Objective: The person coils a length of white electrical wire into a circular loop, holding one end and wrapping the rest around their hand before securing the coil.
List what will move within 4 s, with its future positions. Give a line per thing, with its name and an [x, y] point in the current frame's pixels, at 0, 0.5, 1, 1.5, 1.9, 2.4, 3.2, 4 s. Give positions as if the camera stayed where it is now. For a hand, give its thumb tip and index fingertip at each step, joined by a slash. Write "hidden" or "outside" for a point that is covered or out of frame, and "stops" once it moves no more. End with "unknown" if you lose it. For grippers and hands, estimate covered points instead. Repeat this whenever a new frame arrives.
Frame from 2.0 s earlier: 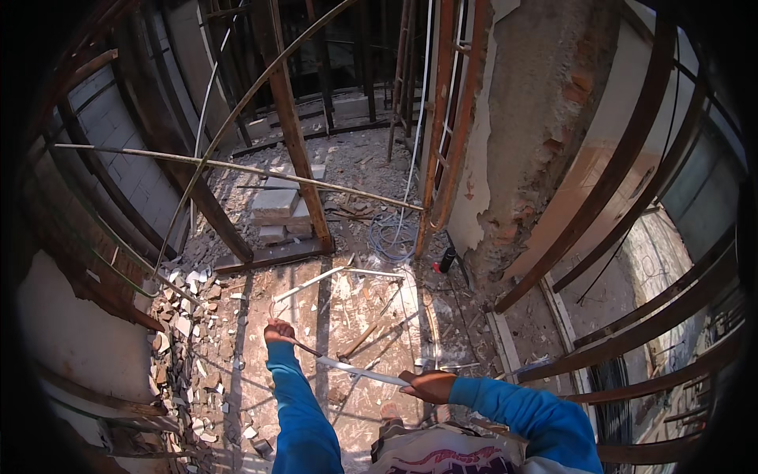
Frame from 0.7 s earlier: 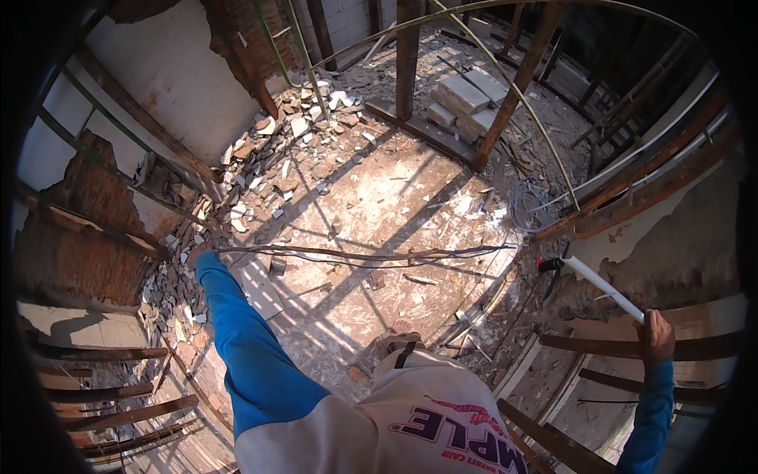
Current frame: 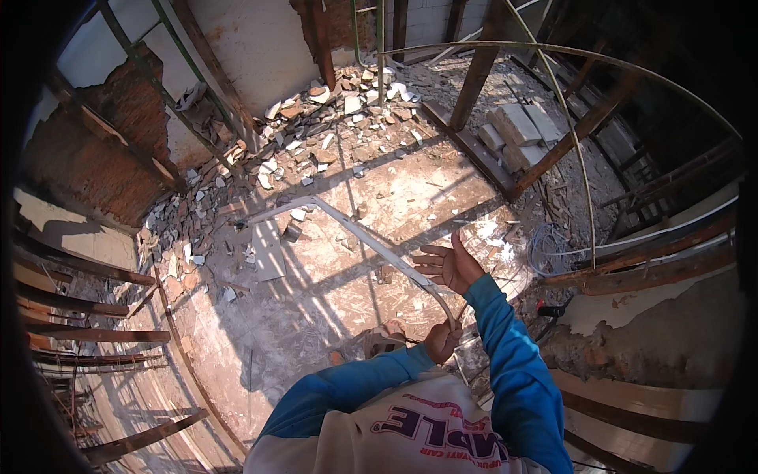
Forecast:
bundle of dark electrical wires: [448, 315] [478, 287] [474, 357] [538, 149] [643, 201] [686, 237] [686, 266] [631, 235]
long white plastic conduit: [338, 217] [454, 177] [413, 205] [512, 245] [572, 267] [596, 280] [561, 309] [559, 276]
left hand: [460, 333]/[457, 331] [406, 238]/[425, 244] [385, 154]/[401, 164] [496, 266]/[494, 274] [535, 287]/[520, 291] [559, 292]/[539, 292] [528, 329]/[511, 335] [569, 291]/[547, 288]
right hand: [457, 230]/[422, 249] [480, 282]/[472, 292] [462, 341]/[470, 343] [552, 189]/[576, 175] [640, 207]/[635, 211] [687, 239]/[687, 238] [675, 249]/[669, 265] [630, 225]/[617, 237]

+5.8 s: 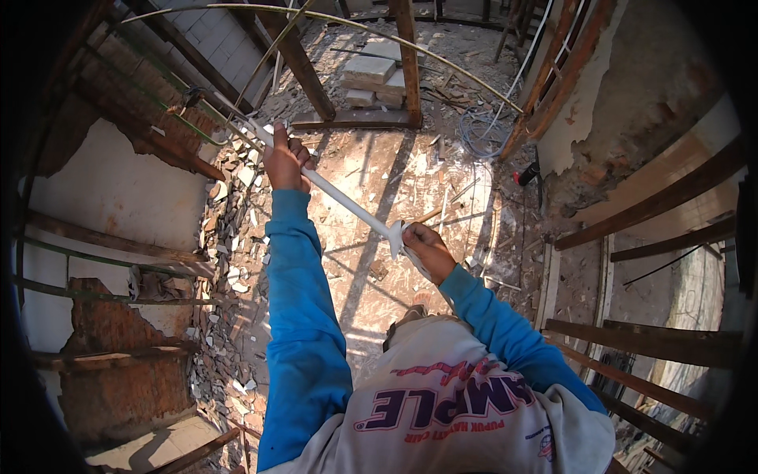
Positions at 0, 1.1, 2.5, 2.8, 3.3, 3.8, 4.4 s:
bundle of dark electrical wires: [409, 243] [408, 246] [434, 242] [394, 171] [349, 193] [367, 241] [398, 219]
long white plastic conduit: [338, 197] [358, 220] [303, 202] [326, 196] [353, 198] [337, 248] [360, 187]
left hand: [280, 126]/[285, 143] [323, 162]/[332, 172] [163, 125]/[187, 139] [183, 223]/[210, 244] [295, 280]/[309, 277] [357, 251]/[374, 234] [388, 220]/[397, 217]
right hand: [404, 231]/[399, 239] [396, 257]/[408, 250] [419, 254]/[426, 252] [436, 206]/[448, 208] [411, 210]/[422, 209] [405, 263]/[406, 251] [407, 240]/[416, 215]

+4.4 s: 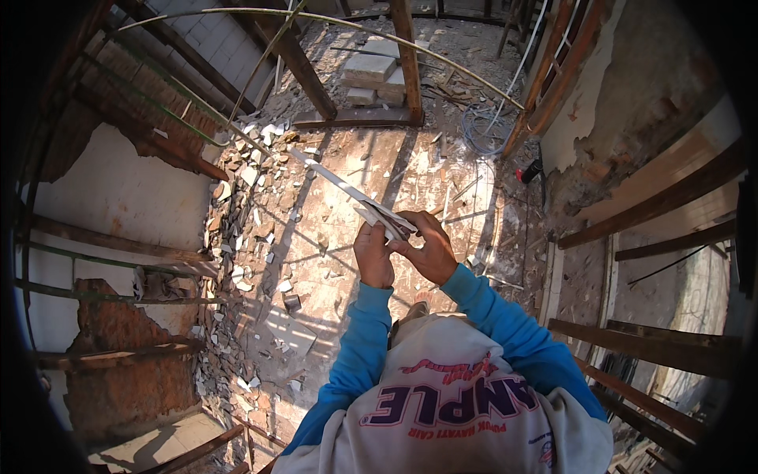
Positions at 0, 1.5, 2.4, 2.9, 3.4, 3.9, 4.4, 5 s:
bundle of dark electrical wires: [388, 222] [430, 228] [428, 253] [433, 256] [582, 245] [467, 214] [452, 166] [467, 175]
long white plastic conduit: [349, 190] [348, 195] [399, 208] [397, 160] [693, 76] [560, 57] [545, 90] [519, 65]
broken white conduit strip: hidden hidden hidden hidden [278, 336] [390, 253] stops
small split white conduit piece: hidden hidden hidden hidden hidden [433, 233] [439, 230] [450, 231]
left hand: [379, 223]/[388, 219] [416, 228]/[417, 220] [415, 237]/[424, 240] [401, 246]/[390, 245] [241, 332]/[240, 340] [447, 257]/[437, 229] [438, 220]/[449, 226] [465, 230]/[461, 240]
right hand: [397, 243]/[406, 218] [435, 241]/[439, 235] [418, 252]/[422, 254] [419, 240]/[419, 252] [682, 177]/[673, 196] [572, 137]/[560, 154] [526, 115]/[507, 116] [534, 97]/[525, 107]

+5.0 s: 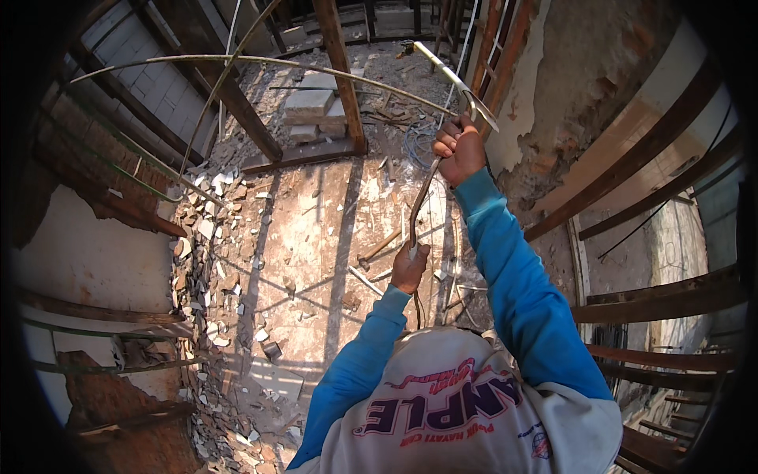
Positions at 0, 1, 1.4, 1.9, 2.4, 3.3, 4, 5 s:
bundle of dark electrical wires: [420, 196] [430, 230] [437, 258] [404, 230] [462, 272] [460, 241] [435, 204] [424, 164]
long white plastic conduit: [456, 81] [532, 42] [501, 158] [498, 201] [495, 235] [529, 197] hidden [508, 212]
small split white conduit piece: [413, 252] hidden hidden hidden [384, 338] [387, 339] [360, 329] [340, 293]
left hand: [428, 248]/[426, 259] [321, 330]/[317, 336] [330, 358]/[321, 365] [298, 332]/[278, 340] [409, 352]/[379, 338] [402, 339]/[394, 358] [362, 305]/[372, 330] [329, 264]/[342, 292]
right hand: [474, 108]/[467, 119] [564, 123]/[542, 122] [546, 146]/[537, 149] [548, 182]/[534, 177] [558, 180]/[555, 187] [558, 127]/[553, 127] [561, 132]/[550, 128] [539, 157]/[541, 163]

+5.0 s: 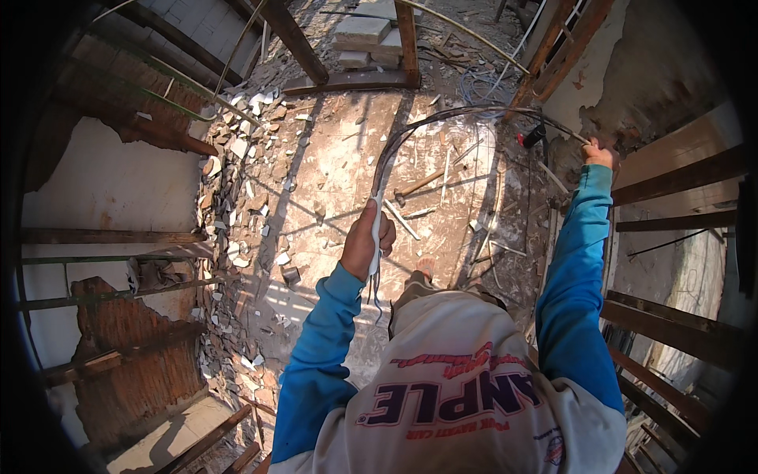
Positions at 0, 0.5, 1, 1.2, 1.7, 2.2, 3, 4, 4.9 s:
bundle of dark electrical wires: [480, 109] [493, 120] [531, 135] [520, 117] [525, 125] [537, 113] [529, 161] [525, 236] [555, 210]
long white plastic conduit: [553, 178] hidden hidden hidden [546, 221] [561, 224] [579, 228] stops
small split white conduit piece: [375, 235] [381, 246] [420, 252] [425, 237] [451, 200] [466, 197] [500, 222] [483, 252] [496, 227]
left hand: [366, 202]/[377, 234] [378, 216]/[394, 235] [416, 228]/[431, 253] [419, 210]/[439, 233] [450, 165]/[461, 187] [471, 164]/[476, 184] [508, 186]/[508, 203] [483, 260]/[469, 257] [500, 236]/[479, 234]
right hand: [595, 130]/[595, 136] [637, 128]/[622, 120] [652, 123]/[643, 112] [610, 123]/[593, 126] [449, 255]/[445, 269] [457, 243]/[462, 255] [485, 256]/[492, 254] [553, 217]/[543, 224] [583, 199]/[571, 196]

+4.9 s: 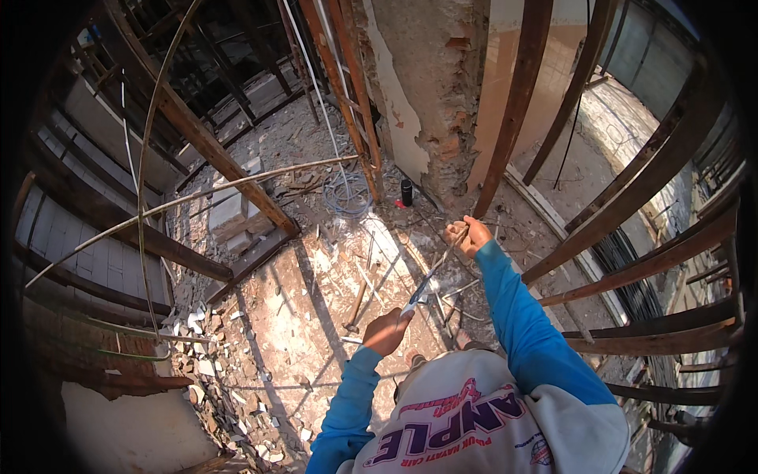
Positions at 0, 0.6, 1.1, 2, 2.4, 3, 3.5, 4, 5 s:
bundle of dark electrical wires: [448, 252] [478, 278] [463, 277] [452, 297] [460, 279] [457, 247] [483, 211] [487, 284] [542, 285]
small split white conduit piece: [407, 309] [441, 326] [384, 358] [411, 346] [421, 336] [442, 320] [357, 329] hidden hidden
left hand: [413, 314]/[401, 323] [442, 332]/[428, 340] [392, 359]/[381, 365] [415, 326]/[415, 348] [419, 317]/[422, 342] [442, 309]/[447, 328] [366, 333]/[360, 335] [432, 271]/[454, 282] [461, 288]/[468, 294]
right hand: [468, 217]/[457, 223] [501, 231]/[498, 237] [542, 222]/[537, 231] [476, 252]/[465, 255] [499, 243]/[490, 250] [482, 225]/[481, 233] [501, 173]/[502, 181] [489, 325]/[494, 333] [531, 254]/[517, 259]

